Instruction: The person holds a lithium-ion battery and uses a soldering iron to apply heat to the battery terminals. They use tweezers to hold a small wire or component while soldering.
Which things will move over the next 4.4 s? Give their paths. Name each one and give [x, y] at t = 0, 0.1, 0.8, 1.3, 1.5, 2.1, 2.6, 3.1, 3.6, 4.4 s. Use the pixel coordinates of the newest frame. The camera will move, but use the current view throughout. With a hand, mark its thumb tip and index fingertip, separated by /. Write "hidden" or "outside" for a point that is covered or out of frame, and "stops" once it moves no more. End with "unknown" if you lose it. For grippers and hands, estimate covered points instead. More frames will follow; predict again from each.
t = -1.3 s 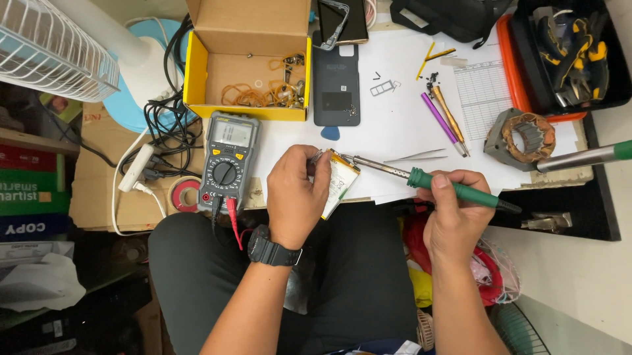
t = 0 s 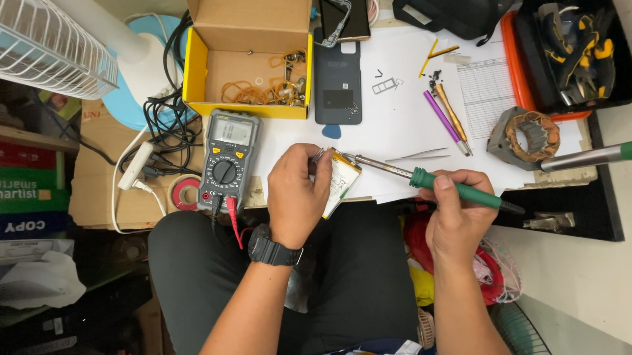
green-handled soldering iron: [428, 180] [427, 180] [427, 179] [428, 179] [428, 180] [428, 180] [429, 179] [429, 180] [430, 179] [496, 204]
left hand: [324, 153]/[320, 156] [324, 154]/[320, 156] [326, 153]/[321, 155] [326, 153]/[321, 155] [325, 152]/[321, 154] [327, 152]/[323, 154] [326, 153]/[321, 155] [320, 147]/[315, 150] [321, 147]/[316, 149] [331, 153]/[335, 134]
right hand: [444, 173]/[450, 180] [444, 174]/[450, 181] [442, 172]/[447, 179] [442, 173]/[449, 179] [442, 174]/[449, 179] [444, 173]/[450, 180] [444, 173]/[451, 180] [444, 173]/[450, 180] [445, 172]/[451, 179] [520, 212]/[522, 214]

